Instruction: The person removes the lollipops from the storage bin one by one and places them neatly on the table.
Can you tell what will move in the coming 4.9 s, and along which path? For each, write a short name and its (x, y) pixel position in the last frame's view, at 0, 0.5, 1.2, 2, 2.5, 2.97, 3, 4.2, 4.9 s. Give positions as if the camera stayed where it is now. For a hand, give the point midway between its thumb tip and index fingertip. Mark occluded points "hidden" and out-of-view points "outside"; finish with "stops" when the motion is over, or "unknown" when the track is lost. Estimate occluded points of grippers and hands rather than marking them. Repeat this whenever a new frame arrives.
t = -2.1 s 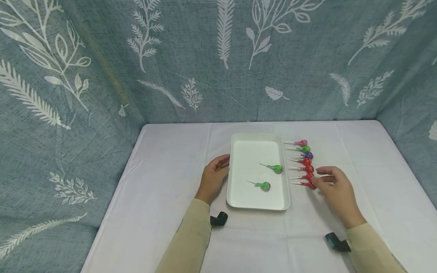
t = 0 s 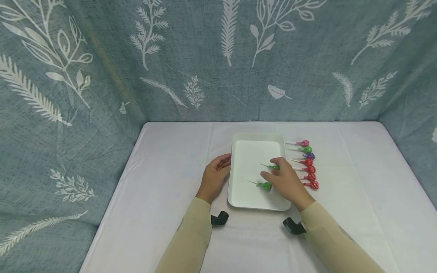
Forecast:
green lollipop: (274, 167) (274, 167) (274, 167) (270, 168) (269, 164) (262, 168) (262, 168) (270, 165) (284, 169)
right hand: (256, 165) (249, 167) (242, 166) (255, 163) (253, 162) (250, 167) (249, 167) (259, 163) (275, 167)

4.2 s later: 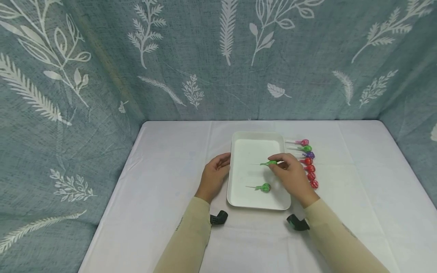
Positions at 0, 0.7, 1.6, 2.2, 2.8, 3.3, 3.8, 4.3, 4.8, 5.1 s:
green lollipop: (271, 163) (285, 167) (301, 177) (318, 184) (316, 196) (312, 198) (312, 197) (316, 195) stops
right hand: (259, 161) (275, 164) (289, 173) (306, 179) (304, 190) (303, 191) (305, 190) (310, 186) (307, 182) (295, 179)

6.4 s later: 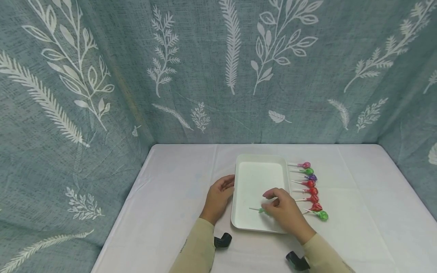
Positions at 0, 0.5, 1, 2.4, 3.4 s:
green lollipop: (264, 210) (263, 208) (260, 208) (293, 201) (321, 214)
right hand: (253, 198) (254, 205) (252, 206) (282, 197) (308, 209)

